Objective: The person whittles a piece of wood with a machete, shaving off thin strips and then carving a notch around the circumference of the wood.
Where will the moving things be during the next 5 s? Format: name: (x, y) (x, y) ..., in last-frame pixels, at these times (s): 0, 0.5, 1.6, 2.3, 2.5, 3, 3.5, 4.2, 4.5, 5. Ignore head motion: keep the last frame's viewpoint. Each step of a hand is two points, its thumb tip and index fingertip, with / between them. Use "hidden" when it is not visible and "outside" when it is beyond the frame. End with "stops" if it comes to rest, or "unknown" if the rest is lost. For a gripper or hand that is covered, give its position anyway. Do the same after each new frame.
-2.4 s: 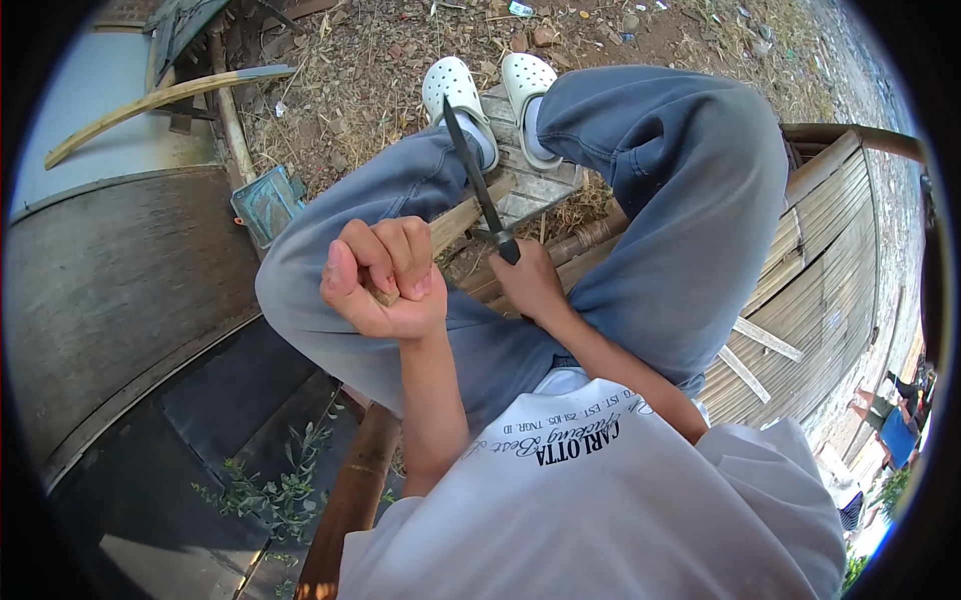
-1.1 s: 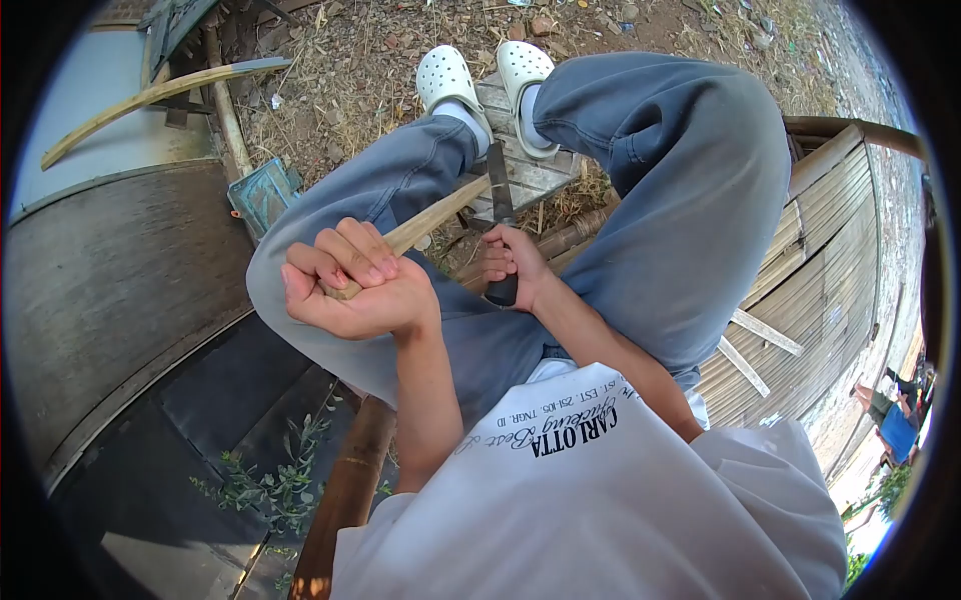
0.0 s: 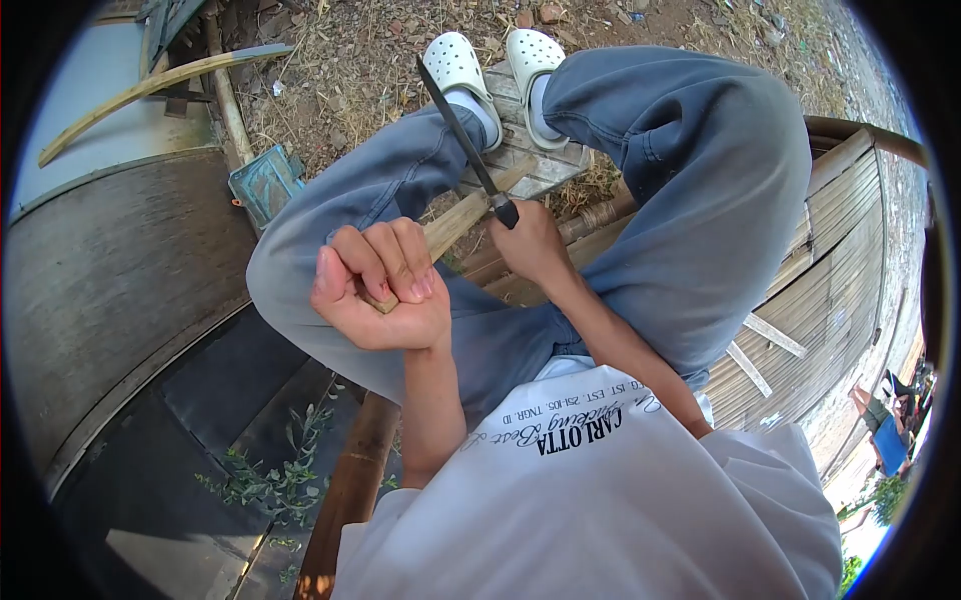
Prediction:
black-handled machete: (473, 157) (442, 161) (445, 166) (465, 180) (434, 201) (505, 192) (482, 179) (488, 176) (493, 178) (494, 182)
long pale wooden stick: (449, 226) (452, 225) (445, 234) (448, 232) (451, 231) (473, 235) (441, 228) (432, 215) (459, 215) (452, 219)
left hand: (307, 253)/(369, 291) (310, 249)/(374, 290) (305, 261)/(362, 302) (330, 253)/(368, 306) (347, 257)/(373, 305) (345, 260)/(382, 306) (278, 255)/(342, 287) (267, 245)/(330, 263) (291, 232)/(364, 269) (289, 234)/(358, 274)
right hand: (489, 214)/(500, 219) (479, 228)/(488, 232) (477, 228)/(490, 238) (498, 241)/(513, 251) (496, 266)/(513, 276) (520, 241)/(531, 245) (496, 228)/(508, 242) (493, 241)/(503, 259) (511, 240)/(522, 247) (511, 238)/(522, 245)

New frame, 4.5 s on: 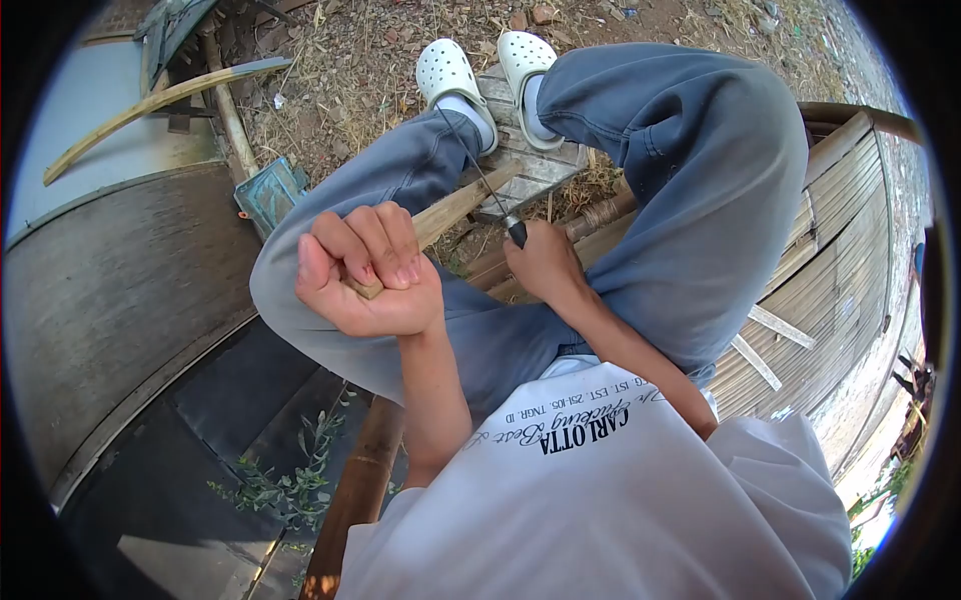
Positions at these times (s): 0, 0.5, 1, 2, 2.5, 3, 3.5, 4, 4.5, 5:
black-handled machete: (485, 181) (486, 185) (515, 142) outside outside outside (444, 26) (501, 116) (531, 112) (483, 152)
long pale wooden stick: (438, 219) (433, 223) (354, 244) (486, 44) outside outside (355, 153) (455, 203) (451, 198) (444, 198)
left hand: (281, 242)/(351, 274) (280, 244)/(346, 279) (207, 521)/(256, 516) (406, 289)/(407, 274) (464, 255)/(461, 235) (485, 255)/(462, 219) (187, 134)/(197, 57) (383, 186)/(360, 169) (356, 195)/(331, 204) (326, 219)/(357, 197)
right hand: (505, 242)/(517, 249) (506, 240)/(518, 246) (499, 170)/(508, 205) outside outside (504, 26)/(486, 30) (446, 165)/(452, 153) (502, 186)/(510, 203) (520, 176)/(523, 200) (507, 200)/(503, 229)

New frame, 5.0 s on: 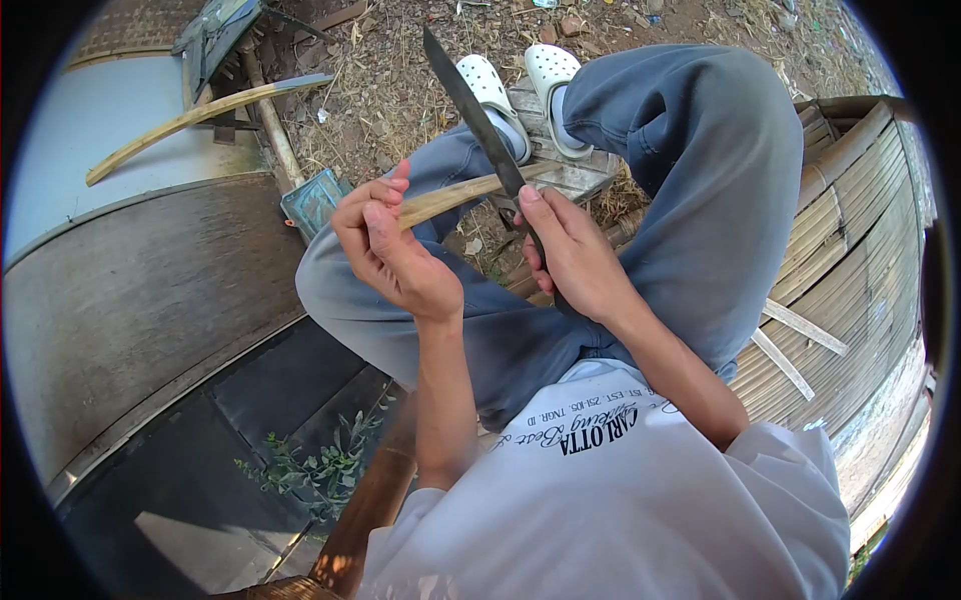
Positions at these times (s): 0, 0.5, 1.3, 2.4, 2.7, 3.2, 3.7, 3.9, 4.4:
black-handled machete: (499, 156) (442, 202) (421, 212) (478, 195) (457, 191) (505, 183) (478, 185) (516, 184) (536, 181)
long pale wooden stick: (458, 193) (469, 200) (433, 218) (470, 204) (466, 207) (469, 200) (463, 194) (465, 186) (465, 184)
left hand: (358, 209)/(385, 193) (327, 239)/(415, 247) (310, 277)/(374, 281) (339, 270)/(417, 280) (340, 271)/(412, 284) (347, 260)/(417, 276) (338, 262)/(414, 277) (350, 241)/(427, 267) (344, 249)/(424, 268)
right hand: (520, 198)/(521, 226) (488, 282)/(506, 276) (466, 262)/(486, 262) (506, 235)/(520, 242) (494, 252)/(508, 255) (523, 213)/(534, 218) (512, 228)/(522, 233) (535, 217)/(544, 223) (545, 211)/(556, 219)

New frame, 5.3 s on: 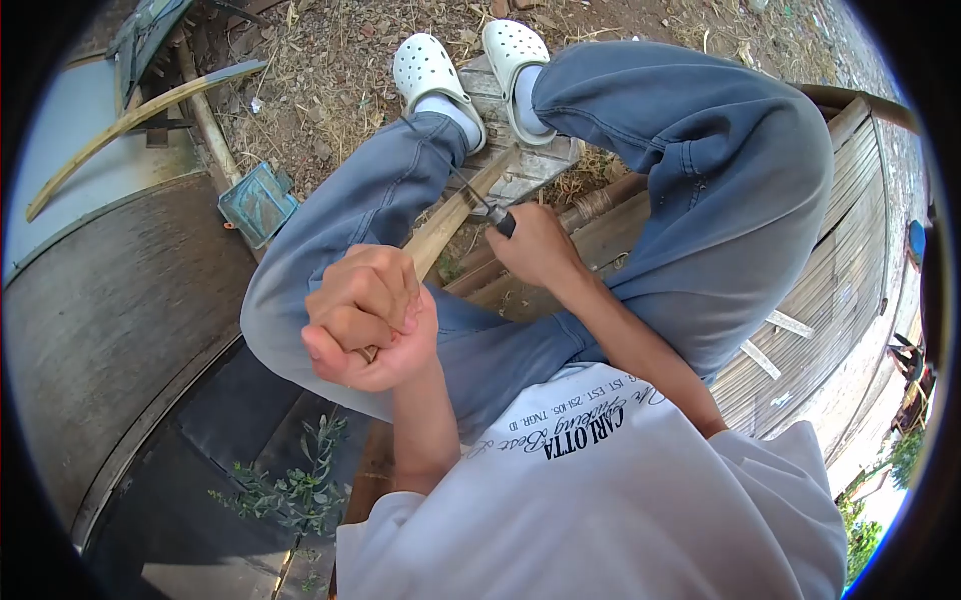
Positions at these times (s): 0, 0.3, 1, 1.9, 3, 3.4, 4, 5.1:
black-handled machete: (464, 181) (484, 179) (533, 169) (453, 163) (496, 179) (500, 172) (486, 88) (405, 52)
long pale wooden stick: (435, 232) (432, 245) (417, 277) (402, 189) (429, 175) (469, 162) (424, 270) (371, 181)
left hand: (289, 334)/(384, 337) (283, 342)/(381, 344) (276, 367)/(358, 316) (268, 231)/(336, 236) (297, 217)/(374, 221) (361, 198)/(442, 216) (369, 532)/(403, 497) (233, 185)/(238, 129)
right hand: (494, 223)/(507, 225) (492, 221)/(506, 229) (517, 205)/(525, 213) (473, 209)/(483, 215) (488, 212)/(496, 219) (493, 219)/(498, 233) (446, 88)/(428, 109) (450, 148)/(459, 119)

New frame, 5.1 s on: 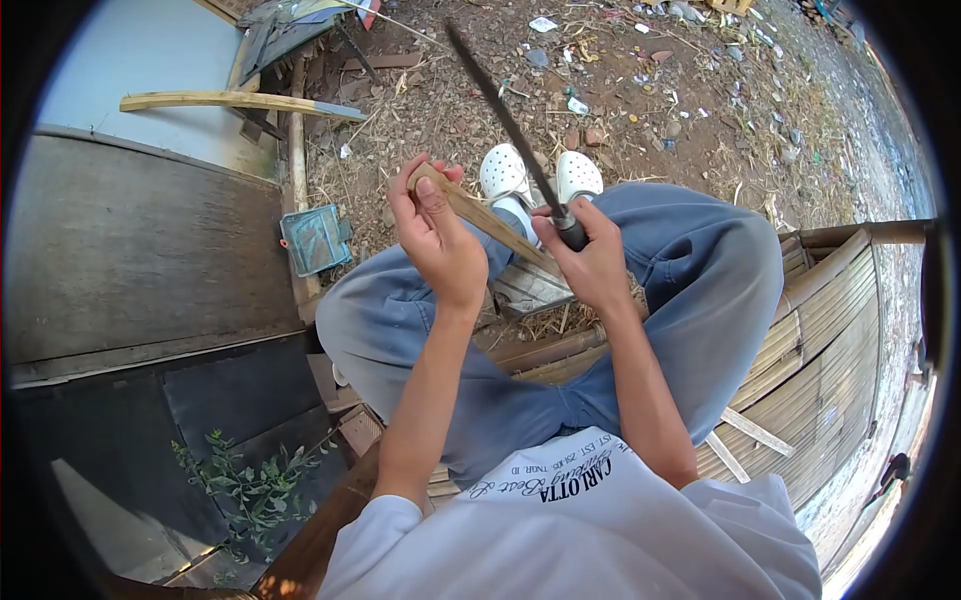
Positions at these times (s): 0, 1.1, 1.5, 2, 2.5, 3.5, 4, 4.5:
black-handled machete: (526, 156) (525, 278) (511, 270) (573, 223) (520, 258) (489, 276) (482, 264) (492, 292)
long pale wooden stick: (488, 222) (481, 267) (487, 265) (490, 255) (487, 252) (492, 258) (487, 254) (500, 252)
left hand: (421, 179)/(428, 153) (464, 249)/(449, 242) (480, 249)/(462, 244) (480, 240)/(479, 235) (496, 247)/(500, 247) (489, 269)/(496, 253) (493, 262)/(488, 252) (525, 246)/(520, 232)
right hand: (534, 222)/(543, 208) (532, 286)/(519, 306) (517, 290)/(512, 310) (562, 265)/(572, 254) (544, 266)/(519, 288) (509, 281)/(492, 313) (514, 273)/(499, 302) (527, 295)/(510, 326)

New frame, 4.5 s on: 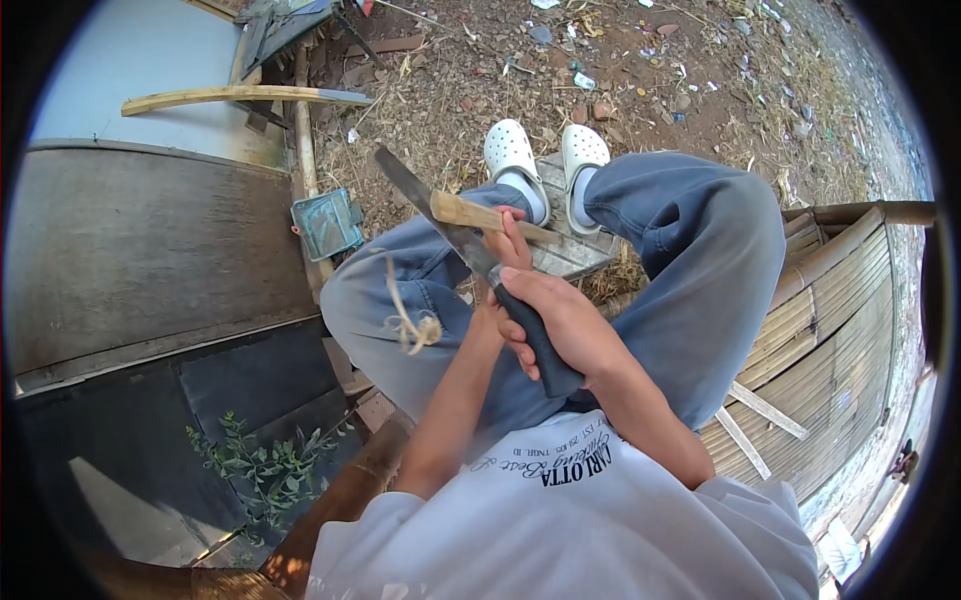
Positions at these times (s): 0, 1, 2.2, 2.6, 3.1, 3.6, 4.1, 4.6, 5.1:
black-handled machete: (478, 258) (470, 146) (491, 223) (477, 230) (510, 245) (506, 220) (506, 244) (522, 219) (505, 209)
long pale wooden stick: (495, 222) (501, 209) (502, 233) (489, 226) (468, 228) (479, 221) (469, 230) (485, 219) (484, 221)
left hand: (520, 215)/(515, 201) (417, 228)/(404, 176) (398, 225)/(446, 255) (402, 225)/(439, 250) (375, 238)/(415, 255) (395, 236)/(435, 255) (375, 238)/(408, 258) (398, 225)/(434, 248) (411, 231)/(446, 257)
right hand: (513, 260)/(498, 293) (460, 208)/(481, 182) (497, 299)/(502, 304) (505, 287)/(512, 297) (511, 281)/(517, 288) (515, 271)/(524, 280) (512, 272)/(520, 279) (516, 272)/(523, 283) (507, 267)/(515, 279)

